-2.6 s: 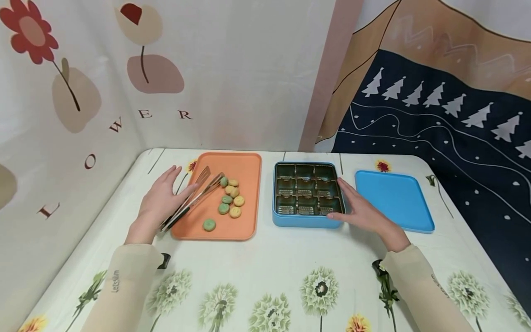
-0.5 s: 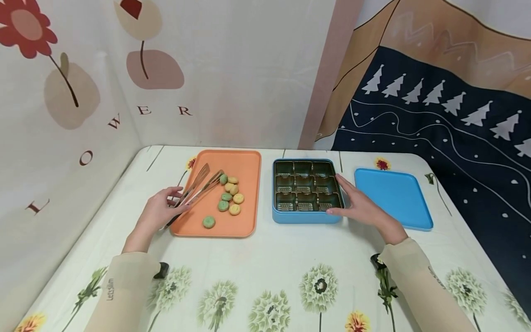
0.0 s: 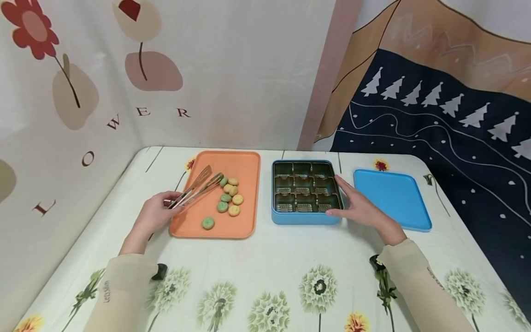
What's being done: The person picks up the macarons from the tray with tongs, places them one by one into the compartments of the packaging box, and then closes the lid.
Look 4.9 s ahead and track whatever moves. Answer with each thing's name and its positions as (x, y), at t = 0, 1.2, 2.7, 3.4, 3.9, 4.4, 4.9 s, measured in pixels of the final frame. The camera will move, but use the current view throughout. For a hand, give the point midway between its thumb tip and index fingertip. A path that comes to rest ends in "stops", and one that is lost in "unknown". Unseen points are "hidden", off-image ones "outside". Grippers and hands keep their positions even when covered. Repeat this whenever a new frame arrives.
metal tongs: (192, 194) (195, 191) (195, 186) (200, 184) (208, 185) (218, 185) (231, 186)
green macaron: (223, 182) (223, 182) (221, 175) (230, 171) (238, 173) (248, 175) (260, 176)
left hand: (176, 202) (177, 200) (173, 195) (179, 191) (185, 192) (195, 193) (207, 193)

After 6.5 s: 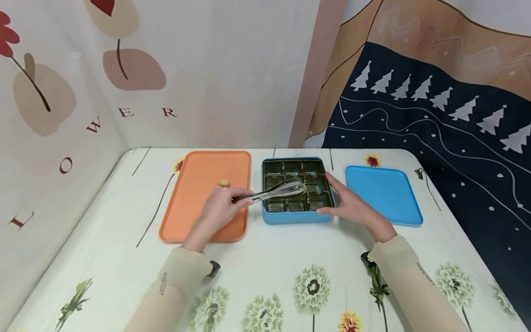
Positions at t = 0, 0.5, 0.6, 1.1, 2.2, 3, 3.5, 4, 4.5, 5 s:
metal tongs: (271, 194) (280, 194) (281, 194) (283, 196) (285, 196) (263, 185) (252, 184) (233, 182) (208, 184) (193, 192)
green macaron: (300, 188) (309, 190) (310, 191) (313, 193) (315, 205) stops
left hand: (246, 198) (253, 197) (255, 198) (258, 199) (260, 200) (242, 194) (233, 192) (213, 191) (188, 194) (171, 202)

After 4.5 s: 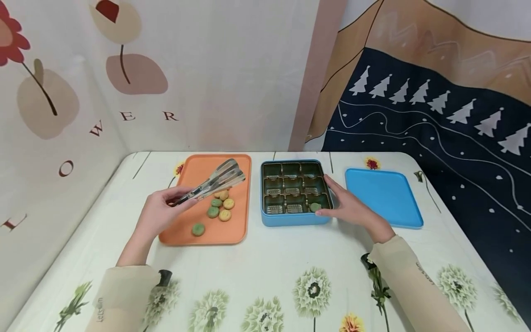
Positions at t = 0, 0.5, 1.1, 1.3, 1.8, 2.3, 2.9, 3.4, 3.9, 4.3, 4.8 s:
metal tongs: (209, 186) (194, 194) (186, 204) (182, 206) (182, 210) (177, 216) (168, 227) (165, 235) (167, 234) (169, 231) (172, 227)
left hand: (188, 196) (172, 204) (163, 214) (161, 216) (161, 220) (156, 225) (146, 234) (143, 241) (146, 240) (147, 236) (150, 233)

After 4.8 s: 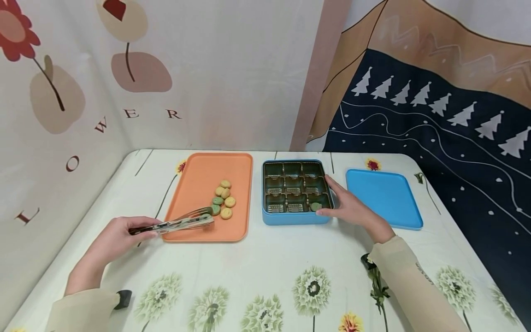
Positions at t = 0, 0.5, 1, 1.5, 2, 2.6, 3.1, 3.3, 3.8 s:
metal tongs: (174, 224) (180, 217) (191, 205) (203, 196) (216, 192) (227, 191) (236, 190) (240, 190) (251, 191)
green macaron: (205, 218) (210, 211) (220, 199) (231, 188) (242, 186) (255, 186) (264, 186) (268, 187) (278, 188)
left hand: (152, 229) (158, 222) (168, 211) (178, 202) (190, 197) (203, 196) (212, 195) (216, 195) (227, 196)

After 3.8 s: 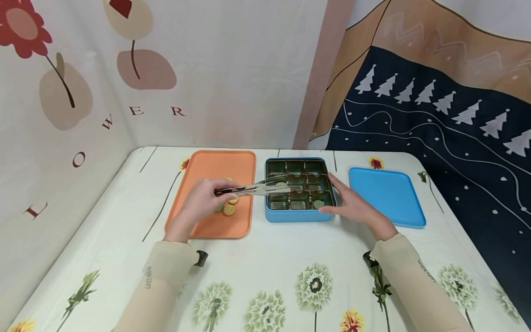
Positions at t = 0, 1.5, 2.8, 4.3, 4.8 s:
metal tongs: (254, 188) (275, 195) (252, 184) (205, 191) (195, 198)
green macaron: (281, 185) (300, 195) (299, 206) stops
left hand: (231, 193) (252, 196) (229, 188) (181, 197) (170, 205)

